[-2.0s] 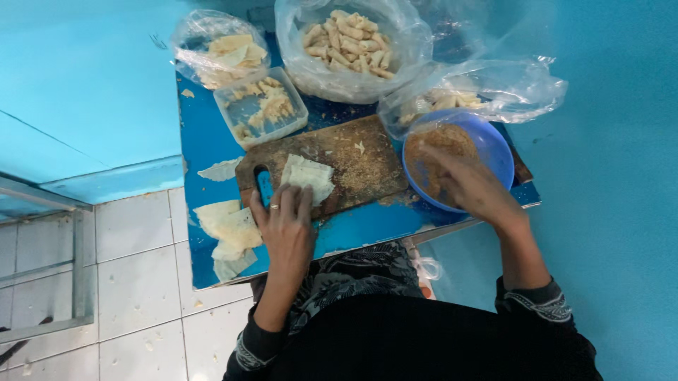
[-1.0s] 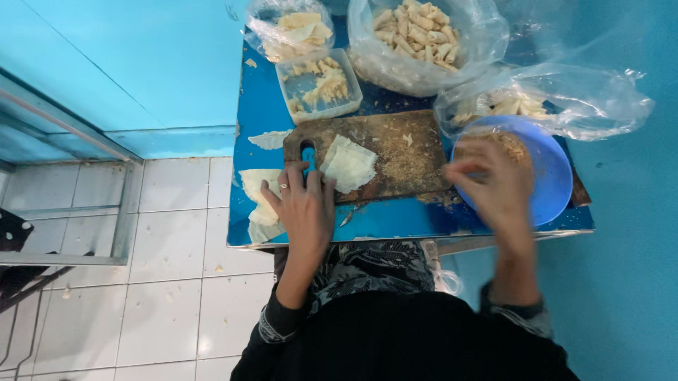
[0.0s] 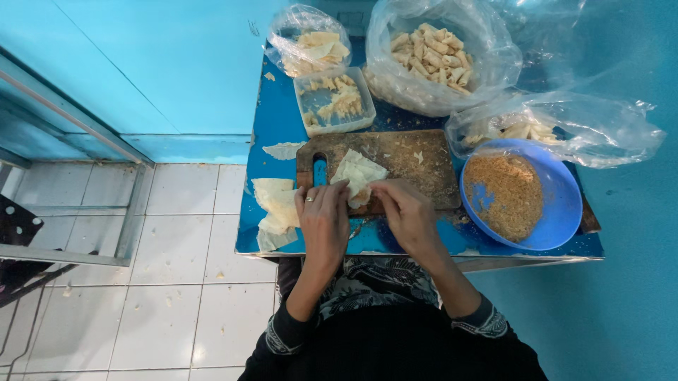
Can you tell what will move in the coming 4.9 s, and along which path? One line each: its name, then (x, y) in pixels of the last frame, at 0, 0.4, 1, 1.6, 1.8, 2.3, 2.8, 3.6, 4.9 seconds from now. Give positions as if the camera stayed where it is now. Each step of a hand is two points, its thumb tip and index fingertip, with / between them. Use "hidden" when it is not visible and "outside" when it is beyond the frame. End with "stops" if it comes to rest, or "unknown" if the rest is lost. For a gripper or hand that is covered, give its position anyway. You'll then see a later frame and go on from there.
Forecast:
left hand: (344, 193)/(344, 182) (346, 196)/(345, 191) (347, 192)/(343, 191) (348, 188)/(342, 183) (349, 195)/(345, 191) (346, 191)/(344, 187) (342, 187)/(343, 183) (341, 193)/(335, 192) (338, 202)/(332, 197)
right hand: (379, 192)/(374, 184) (365, 192)/(363, 181) (361, 186)/(366, 185) (359, 192)/(363, 186) (356, 183)/(362, 180) (357, 186)/(360, 182) (354, 186)/(356, 176) (346, 175)/(355, 160) (491, 226)/(490, 214)

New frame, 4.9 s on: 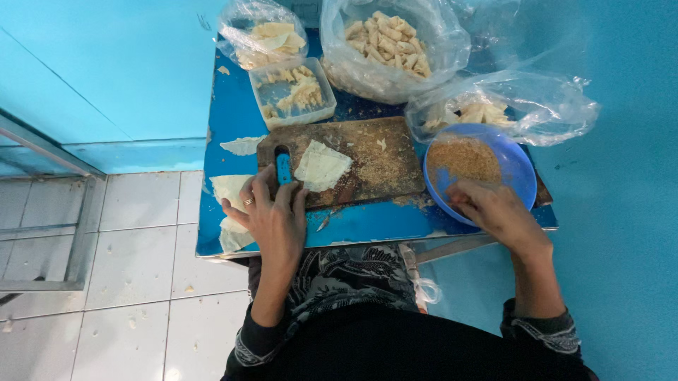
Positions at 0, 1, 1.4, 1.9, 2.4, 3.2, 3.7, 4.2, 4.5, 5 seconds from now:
left hand: (302, 192)/(296, 187) (300, 187)/(297, 190) (300, 187)/(296, 189) (304, 190)/(298, 191) (303, 188)/(294, 191) (311, 180)/(309, 168) (299, 186)/(299, 175) (296, 186)/(295, 174) (296, 187)/(296, 175) (301, 186)/(301, 174)
right hand: (454, 205)/(452, 193) (397, 179)/(377, 144) (368, 172)/(362, 140) (371, 174)/(365, 153) (322, 174)/(310, 154) (336, 170)/(333, 163) (347, 176)/(343, 145) (364, 177)/(355, 154) (357, 177)/(350, 161) (327, 169)/(319, 150)

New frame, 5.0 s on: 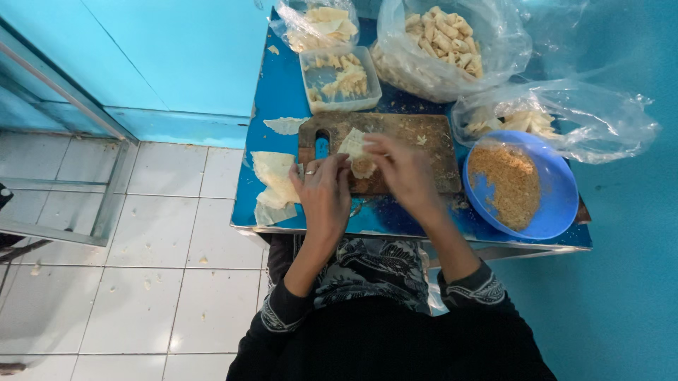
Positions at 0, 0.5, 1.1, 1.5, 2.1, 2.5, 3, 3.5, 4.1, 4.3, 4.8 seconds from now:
pale spring roll wrapper: (357, 151) (358, 147) (356, 146) (355, 146) (357, 142) (362, 141) (361, 143) (359, 142) (354, 138) (377, 102) hidden
left hand: (343, 169)/(345, 158) (352, 162)/(348, 150) (352, 177)/(350, 174) (361, 175)/(348, 170) (351, 159)/(348, 157) (353, 157)/(350, 154) (348, 153)/(347, 152) (345, 150)/(348, 131) (342, 155)/(330, 150) (342, 154)/(331, 150) (345, 152)/(343, 147)
right hand: (372, 156)/(367, 136) (371, 155)/(379, 147) (372, 166)/(365, 155) (367, 162)/(368, 157) (365, 164)/(363, 156) (362, 158)/(365, 148) (367, 160)/(367, 146) (362, 151)/(367, 144) (360, 145)/(367, 132) (382, 109)/(388, 96) (414, 151)/(409, 121)

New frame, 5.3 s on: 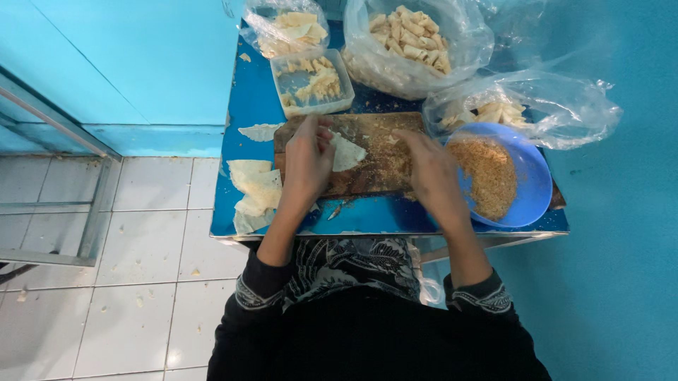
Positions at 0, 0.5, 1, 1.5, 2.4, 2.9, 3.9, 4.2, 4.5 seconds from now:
pale spring roll wrapper: (345, 152) (366, 153) (342, 173) stops
left hand: (326, 146)/(327, 125) (358, 132)/(357, 111) (316, 175)/(317, 162) (316, 174)/(317, 166) (318, 177)/(318, 171) (320, 177)/(320, 172) (317, 181)/(319, 168) stops
right hand: (415, 158)/(397, 132) (394, 177)/(381, 147) (385, 162)/(384, 141) (432, 198)/(417, 166) (426, 203)/(421, 177) (413, 208)/(406, 185) (383, 168)/(382, 147) (480, 195)/(479, 176) (482, 192)/(484, 180)

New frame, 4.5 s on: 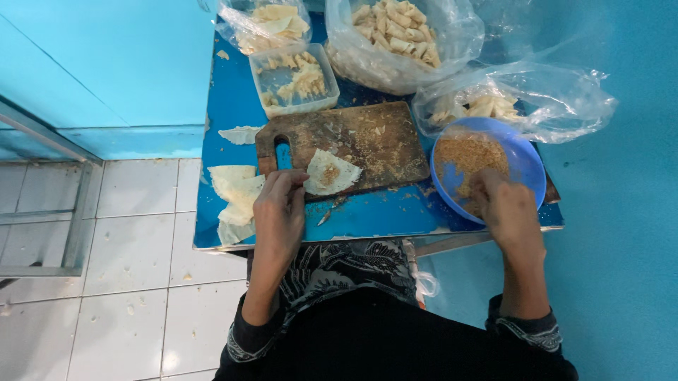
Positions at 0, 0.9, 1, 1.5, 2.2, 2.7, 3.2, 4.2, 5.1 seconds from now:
pale spring roll wrapper: (331, 173) (331, 172) (333, 172) (327, 170) (321, 168) (319, 161) (319, 159) (325, 168) (319, 165)
left hand: (301, 187)/(304, 176) (311, 177)/(312, 165) (315, 171)/(314, 162) (318, 183)/(314, 169) (311, 184)/(310, 179) (313, 180)/(307, 177) (312, 175)/(308, 171) (320, 184)/(315, 178) (283, 180)/(278, 153)
right hand: (477, 191)/(478, 179) (354, 174)/(356, 155) (349, 177)/(349, 153) (341, 175)/(338, 155) (333, 195)/(327, 177) (331, 182)/(324, 172) (328, 181)/(326, 169) (332, 184)/(332, 173) (322, 155)/(327, 148)

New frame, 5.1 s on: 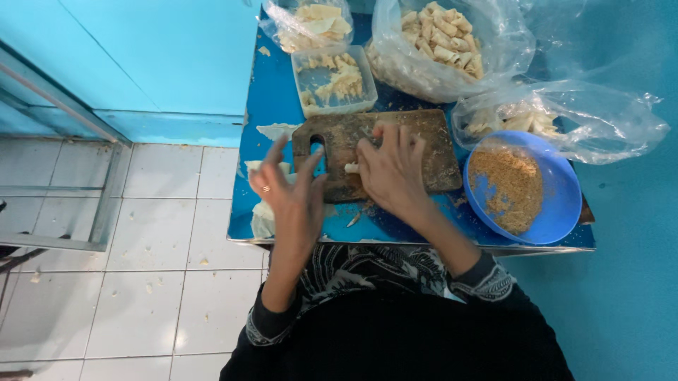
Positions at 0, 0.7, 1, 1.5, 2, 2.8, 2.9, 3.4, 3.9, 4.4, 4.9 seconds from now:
pale spring roll wrapper: (354, 168) (360, 160) (473, 31) hidden hidden hidden hidden hidden hidden hidden hidden
pale triangular spring roll wrapper: hidden (279, 193) (281, 193) (300, 185) (361, 176) (365, 174) stops
left hand: (322, 181)/(320, 155) (261, 192)/(250, 178) (276, 192)/(267, 174) (298, 187)/(287, 169) (349, 194)/(347, 183) (353, 199)/(350, 183) (352, 199)/(349, 184) (355, 200)/(351, 184) (362, 194)/(358, 182) (355, 180)/(345, 176) (349, 182)/(341, 181)
right hand: (360, 159)/(364, 153) (372, 162)/(372, 151) (463, 44)/(478, 22) (303, 195)/(300, 152) (357, 164)/(347, 135) (332, 116)/(337, 106) (331, 117)/(339, 101) (374, 184)/(363, 155) (517, 196)/(510, 166) (498, 206)/(501, 186) (444, 180)/(450, 162)

